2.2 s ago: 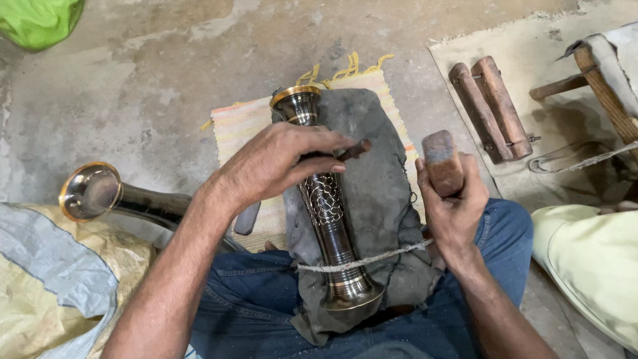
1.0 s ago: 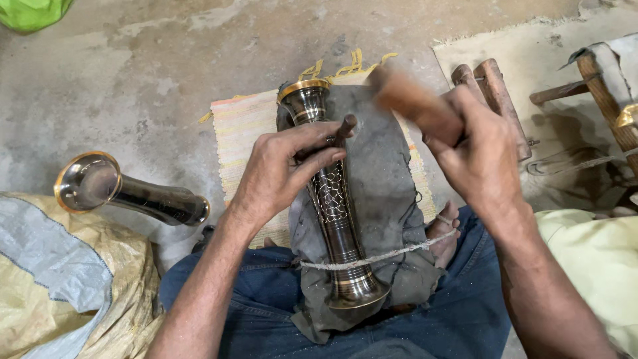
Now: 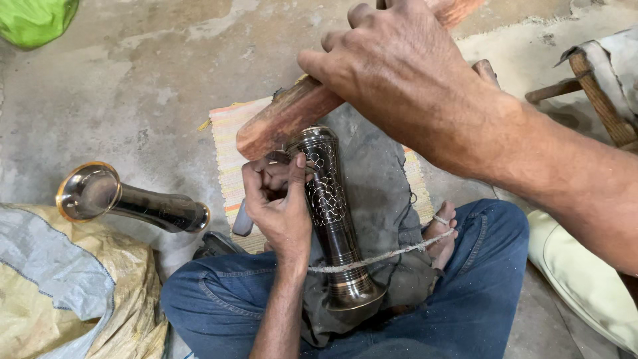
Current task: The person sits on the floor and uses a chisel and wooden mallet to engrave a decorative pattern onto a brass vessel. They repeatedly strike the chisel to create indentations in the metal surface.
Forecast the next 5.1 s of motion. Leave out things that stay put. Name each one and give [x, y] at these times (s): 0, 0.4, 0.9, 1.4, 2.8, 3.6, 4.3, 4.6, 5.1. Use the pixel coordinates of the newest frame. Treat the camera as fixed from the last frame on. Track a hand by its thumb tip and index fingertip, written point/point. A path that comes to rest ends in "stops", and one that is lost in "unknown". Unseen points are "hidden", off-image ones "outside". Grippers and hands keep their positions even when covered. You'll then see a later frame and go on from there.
small metal chisel: [289, 161] [300, 152] [309, 144] [316, 138] [350, 141] [339, 136] [297, 152] [294, 150] [310, 143]
wooden mallet stick: [354, 72] [384, 71] [378, 82] [388, 92] [428, 171] [421, 112] [363, 77] [359, 77] [401, 76]
left hand: [300, 159]/[279, 159] [315, 158]/[301, 149] [319, 154]/[301, 133] [328, 154]/[316, 129] [348, 162]/[351, 131] [342, 151]/[336, 122] [310, 153]/[287, 143] [308, 155]/[289, 151] [320, 151]/[304, 141]
right hand: [333, 75]/[328, 63] [362, 73]/[357, 64] [381, 94]/[387, 66] [403, 105]/[409, 84] [418, 175]/[433, 155] [417, 136]/[432, 127] [367, 82]/[361, 60] [363, 80]/[359, 61] [389, 77]/[387, 60]

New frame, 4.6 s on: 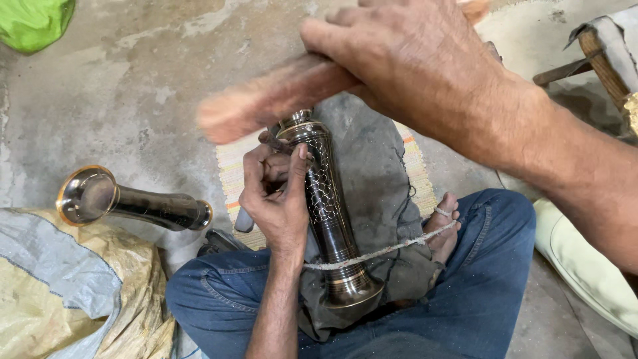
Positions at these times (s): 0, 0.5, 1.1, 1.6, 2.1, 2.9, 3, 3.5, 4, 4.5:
small metal chisel: [285, 148] [301, 140] [341, 133] [357, 150] [359, 139] [346, 125] [342, 124] [303, 126] [296, 149] [303, 137]
wooden mallet stick: [341, 70] [390, 64] [417, 108] [426, 160] [431, 142] [430, 120] [418, 124] [396, 55] [383, 74] [395, 68]
left hand: [300, 152]/[280, 149] [312, 148]/[295, 138] [345, 150]/[341, 120] [349, 169]/[356, 145] [355, 153]/[363, 124] [341, 144]/[340, 117] [344, 141]/[340, 110] [315, 136]/[297, 115] [308, 148]/[291, 150] [314, 142]/[291, 133]
right hand: [347, 72]/[339, 53] [378, 66]/[373, 48] [407, 125]/[423, 107] [416, 165]/[432, 147] [426, 155]/[440, 137] [421, 145]/[436, 128] [416, 138]/[429, 118] [395, 72]/[394, 47] [370, 71]/[374, 48] [381, 68]/[383, 45]

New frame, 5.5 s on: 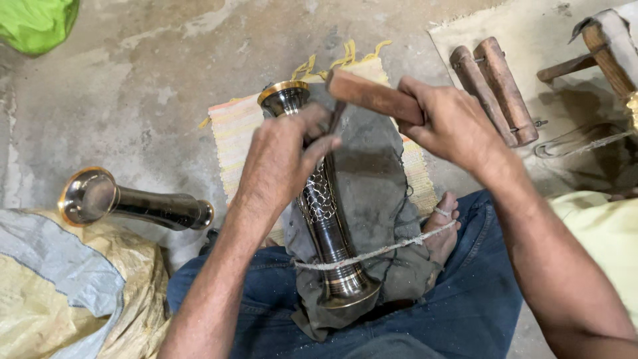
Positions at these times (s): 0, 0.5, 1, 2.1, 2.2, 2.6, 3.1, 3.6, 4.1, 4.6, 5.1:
black engraved brass vase: [318, 195] [308, 199] [305, 204] [310, 197] stops
small metal chisel: [334, 124] [240, 143] [289, 134] [322, 137] [316, 133] [289, 122] [266, 137] [268, 148] [271, 144] [279, 124] [300, 119]
wooden mallet stick: [395, 104] [385, 315] [360, 286] [442, 112] [415, 112] [392, 68] [301, 35] [255, 68] [257, 66] [312, 33] [379, 68]
left hand: [338, 142]/[331, 123] [252, 146]/[242, 130] [299, 151]/[287, 123] [320, 155]/[327, 125] [316, 152]/[317, 119] [297, 135]/[283, 111] [276, 144]/[265, 128] [279, 146]/[267, 148] [285, 146]/[271, 143] [291, 135]/[275, 115] [310, 134]/[295, 118]
right hand: [399, 121]/[401, 97] [387, 315]/[357, 293] [340, 330]/[327, 314] [422, 129]/[444, 107] [431, 112]/[432, 99] [396, 81]/[392, 58] [306, 52]/[294, 31] [258, 57]/[235, 49] [257, 54]/[240, 40] [328, 47]/[324, 18] [383, 83]/[376, 55]

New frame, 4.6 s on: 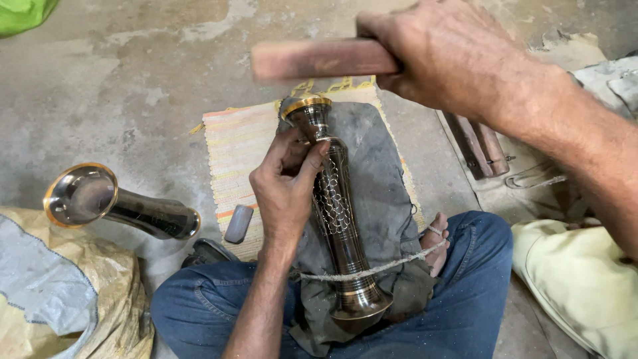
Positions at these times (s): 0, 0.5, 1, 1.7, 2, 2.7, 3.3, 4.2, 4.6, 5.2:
small metal chisel: [310, 136] [329, 133] [356, 148] [351, 155] [328, 135] [301, 131] [281, 162] [257, 188] [350, 131] [384, 135]
wooden mallet stick: [369, 57] [408, 98] [434, 134] [442, 150] [445, 106] [361, 62] [286, 82] [336, 129] [375, 121] [434, 139]
left hand: [323, 148]/[306, 126] [338, 149]/[323, 132] [353, 165]/[366, 136] [345, 172]/[356, 146] [329, 153]/[327, 125] [311, 143]/[300, 126] [292, 158]/[276, 162] [266, 182]/[251, 183] [355, 148]/[347, 120] [382, 152]/[378, 126]
right hand: [381, 72]/[383, 47] [409, 111]/[409, 86] [431, 152]/[442, 125] [440, 149]/[449, 134] [431, 124]/[449, 109] [377, 86]/[374, 57] [310, 67]/[287, 54] [324, 178]/[330, 97] [361, 153]/[378, 127] [414, 156]/[426, 143]

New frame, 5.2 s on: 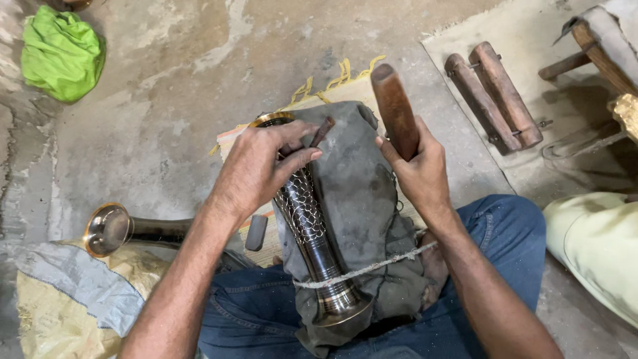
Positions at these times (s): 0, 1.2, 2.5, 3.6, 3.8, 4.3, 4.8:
small metal chisel: [318, 139] [307, 143] [265, 139] [311, 156] [298, 139] [304, 147] [302, 153]
wooden mallet stick: [400, 122] [394, 164] [338, 76] [390, 148] [389, 145] [398, 133] [377, 142]
left hand: [318, 157]/[313, 130] [306, 159]/[307, 133] [275, 144]/[262, 130] [307, 171]/[311, 145] [296, 161]/[294, 132] [301, 164]/[306, 136] [302, 167]/[307, 141]
right hand: [379, 145]/[394, 127] [390, 171]/[397, 151] [335, 85]/[327, 63] [381, 162]/[391, 148] [381, 159]/[396, 148] [374, 150]/[395, 144] [382, 147]/[394, 136]

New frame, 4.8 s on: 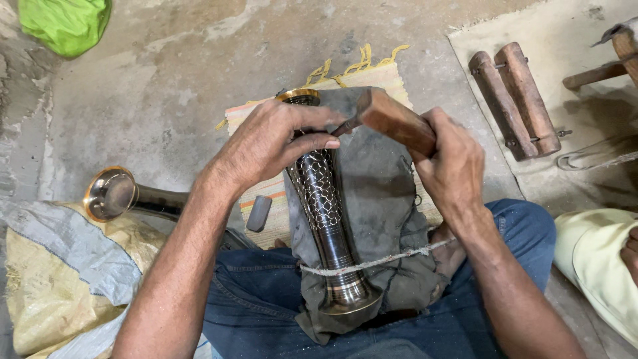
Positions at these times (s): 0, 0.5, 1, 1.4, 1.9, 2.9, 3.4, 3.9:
small metal chisel: [338, 132] [313, 112] [294, 115] [273, 133] [212, 181] [289, 179] [298, 174] [297, 182]
wooden mallet stick: [411, 130] [397, 93] [370, 56] [304, 55] [409, 87] [438, 151] [449, 176] [449, 176]
left hand: [336, 146]/[344, 120] [317, 131]/[312, 101] [303, 123]/[291, 102] [284, 133]/[266, 127] [218, 176]/[215, 183] [296, 180]/[292, 182] [304, 177]/[298, 178] [304, 185]/[296, 185]
right hand: [415, 135]/[431, 125] [404, 106]/[415, 90] [369, 61]/[364, 40] [312, 44]/[300, 30] [399, 103]/[409, 75] [428, 138]/[433, 118] [372, 302]/[354, 295] [378, 328]/[345, 308]

